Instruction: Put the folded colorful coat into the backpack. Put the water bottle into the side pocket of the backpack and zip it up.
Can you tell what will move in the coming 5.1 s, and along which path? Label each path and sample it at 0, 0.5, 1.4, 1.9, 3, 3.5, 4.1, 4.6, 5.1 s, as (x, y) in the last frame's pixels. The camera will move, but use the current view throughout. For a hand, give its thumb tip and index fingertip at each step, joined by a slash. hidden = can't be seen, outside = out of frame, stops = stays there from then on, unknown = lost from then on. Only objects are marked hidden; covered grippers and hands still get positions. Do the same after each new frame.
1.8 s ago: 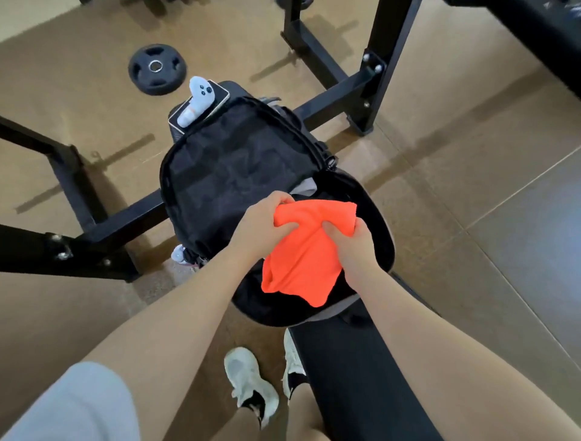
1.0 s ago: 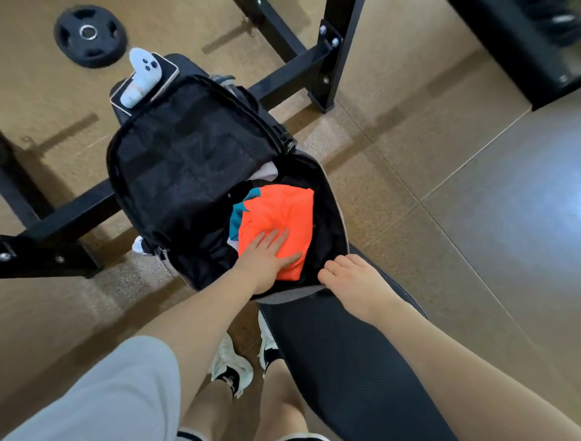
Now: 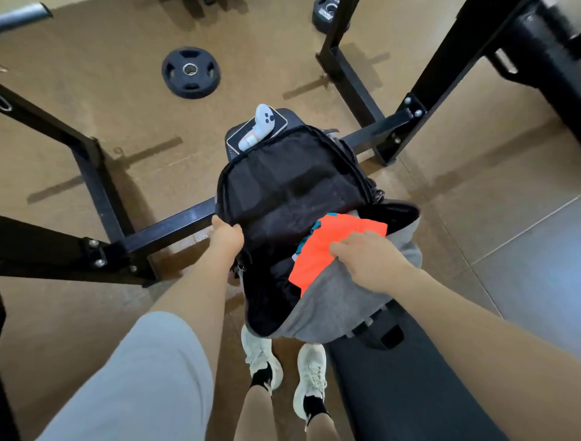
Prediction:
gray and black backpack: (313, 241) (302, 222) (305, 219) (308, 212) (317, 282) outside outside (222, 396) (238, 401)
left hand: (235, 225)/(217, 217) (271, 178)/(267, 161) (278, 193)/(291, 190) (339, 272)/(327, 261) (325, 332)/(309, 342) outside outside (200, 398)/(192, 378) (238, 371)/(229, 368)
right hand: (349, 254)/(340, 256) (368, 278)/(357, 273) (358, 243)/(353, 252) (361, 237)/(354, 240) (368, 292)/(360, 269) outside outside (232, 368)/(229, 358) (255, 330)/(251, 337)

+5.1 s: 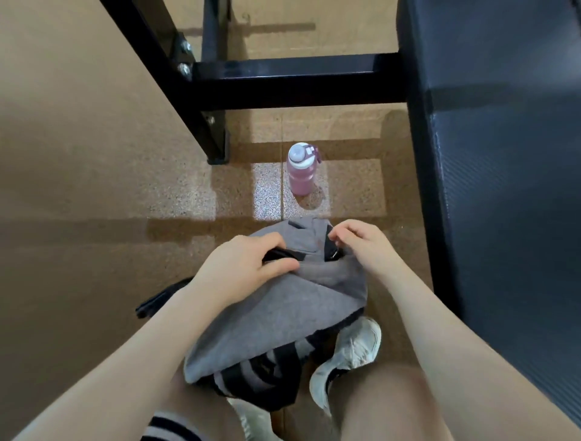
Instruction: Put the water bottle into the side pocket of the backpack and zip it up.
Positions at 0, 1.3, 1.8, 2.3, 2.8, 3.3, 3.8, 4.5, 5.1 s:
gray and black backpack: (277, 305) (264, 329) (260, 326) (244, 327) (260, 325) (263, 303) (260, 310) (264, 326) (260, 333)
pink water bottle with white lid: (302, 169) (302, 169) (302, 169) (302, 169) (302, 169) (302, 169) (307, 175) (315, 238) (292, 267)
left hand: (300, 259)/(284, 253) (249, 307)/(289, 304) (244, 292)/(275, 280) (224, 284)/(245, 289) (287, 265)/(280, 240) (279, 260)/(286, 239) (274, 260)/(286, 231) (256, 256)/(266, 263) (259, 253)/(266, 241)
right hand: (335, 232)/(327, 237) (343, 236)/(346, 238) (346, 258)/(350, 258) (314, 257)/(312, 259) (283, 241)/(279, 247) (291, 178)/(305, 133) (295, 186)/(314, 158) (305, 271)/(316, 228) (304, 317)/(266, 298)

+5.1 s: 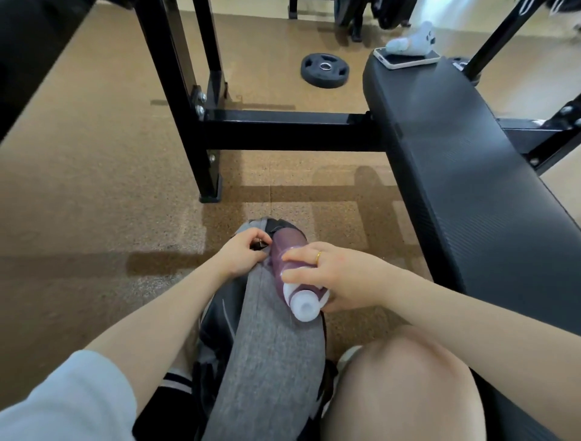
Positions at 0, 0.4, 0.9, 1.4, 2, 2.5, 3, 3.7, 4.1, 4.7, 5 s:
gray and black backpack: (265, 341) (262, 341) (258, 339) (255, 338) (254, 323) (245, 328) (257, 338) stops
pink water bottle with white lid: (296, 271) (293, 287) (283, 275) (269, 279) (257, 263) (257, 267) (278, 274) (276, 288) stops
left hand: (264, 254)/(271, 243) (255, 255)/(270, 245) (253, 258)/(267, 249) (236, 261)/(253, 247) (272, 286)/(255, 236) (262, 298)/(263, 249) (273, 305)/(281, 264) (283, 312)/(294, 259) (277, 314)/(294, 275) (281, 307)/(288, 269) (280, 313)/(280, 269)
right hand: (318, 302)/(284, 275) (312, 312)/(280, 283) (288, 301)/(269, 264) (292, 308)/(263, 287) (263, 293)/(252, 240) (267, 230)/(260, 228) (293, 237)/(293, 242) (292, 238)/(292, 242) (297, 241)/(292, 245) (302, 234)/(302, 237) (295, 241)/(292, 243)

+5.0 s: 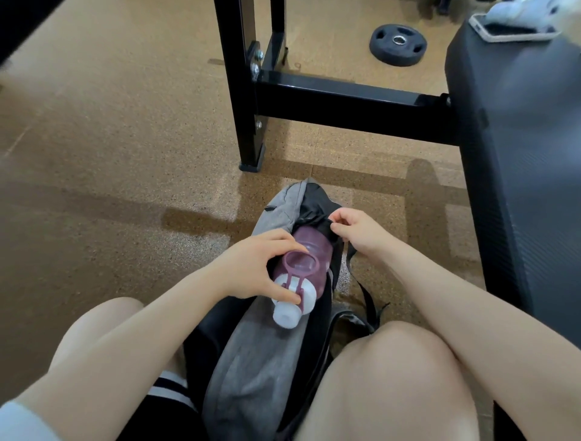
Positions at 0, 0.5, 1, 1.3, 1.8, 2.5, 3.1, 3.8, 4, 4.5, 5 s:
gray and black backpack: (272, 318) (291, 313) (295, 302) (290, 304) (310, 288) (318, 291) (331, 256) (320, 282) (328, 255) (328, 286) (334, 283)
pink water bottle with white lid: (301, 273) (314, 260) (328, 232) (348, 218) hidden hidden hidden hidden hidden hidden hidden
left hand: (302, 301)/(310, 254) (304, 262)/(279, 218) (302, 260)/(289, 250) (304, 252)/(292, 240) (291, 302)/(284, 258) (304, 276)/(307, 270) (340, 197)/(334, 190) (323, 212)/(314, 196) (282, 203)/(281, 216) (302, 262)/(305, 268) (240, 268)/(261, 259)
right hand: (330, 227)/(327, 228) (315, 283)/(304, 229) (328, 243)/(320, 213) (302, 288)/(293, 203) (366, 211)/(367, 202) (370, 263)/(355, 254) (396, 147)/(397, 149) (335, 195)/(332, 188) (382, 168)/(381, 168) (312, 263)/(312, 264) (302, 252)/(303, 250)

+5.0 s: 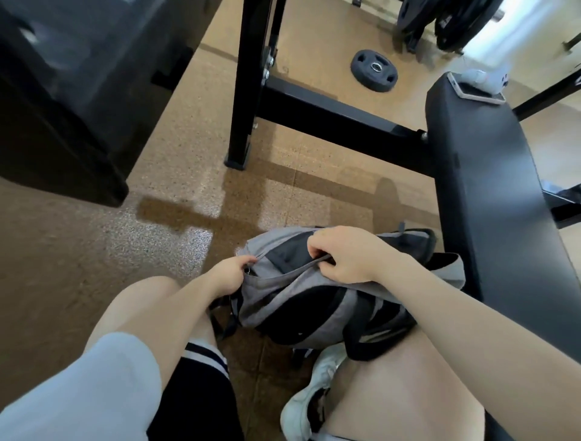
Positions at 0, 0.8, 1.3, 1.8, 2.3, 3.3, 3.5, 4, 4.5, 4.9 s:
gray and black backpack: (336, 286) (337, 284) (342, 283) (346, 288) (341, 293) (355, 280) (355, 278) (366, 286) (361, 300) (334, 296)
left hand: (239, 267)/(256, 259) (248, 270)/(249, 265) (270, 252)/(258, 264) (307, 220)/(299, 248) (310, 261)/(316, 243) (345, 218)/(341, 209) (345, 232)/(345, 202) (398, 228)/(388, 213) (427, 253)/(376, 230) (374, 251)/(356, 243)
right hand: (320, 259)/(321, 258) (323, 262)/(322, 258) (348, 246)/(348, 247) (301, 242)/(299, 234) (327, 219)/(327, 223) (386, 190)/(385, 194) (407, 185)/(408, 186) (433, 180)/(435, 183) (443, 202)/(449, 204) (407, 226)/(410, 227)

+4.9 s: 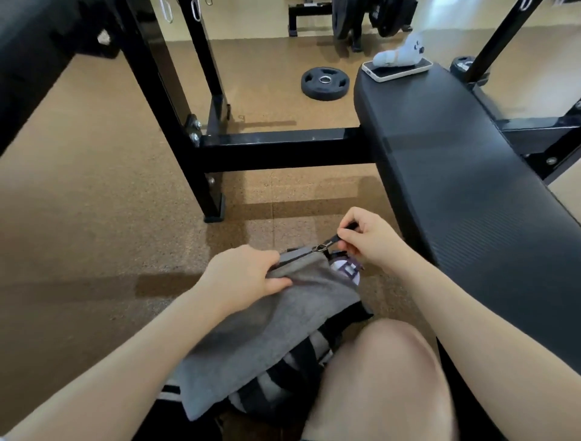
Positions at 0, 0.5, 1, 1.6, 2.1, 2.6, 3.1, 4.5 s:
gray and black backpack: (271, 332) (261, 351) (256, 363) (256, 359) (252, 359) (245, 337) (250, 288) (287, 171)
left hand: (296, 273)/(273, 272) (327, 263)/(292, 251) (307, 294)/(282, 281) (295, 278)/(275, 270) (287, 276)/(269, 272) (256, 219)/(249, 235) (212, 236)/(190, 216) (264, 201)/(267, 170)
right hand: (339, 232)/(340, 234) (325, 237)/(316, 235) (299, 280)/(298, 283) (309, 260)/(311, 260) (300, 255)/(301, 253) (288, 236)/(311, 255) (271, 277)/(270, 246) (304, 194)/(294, 160)

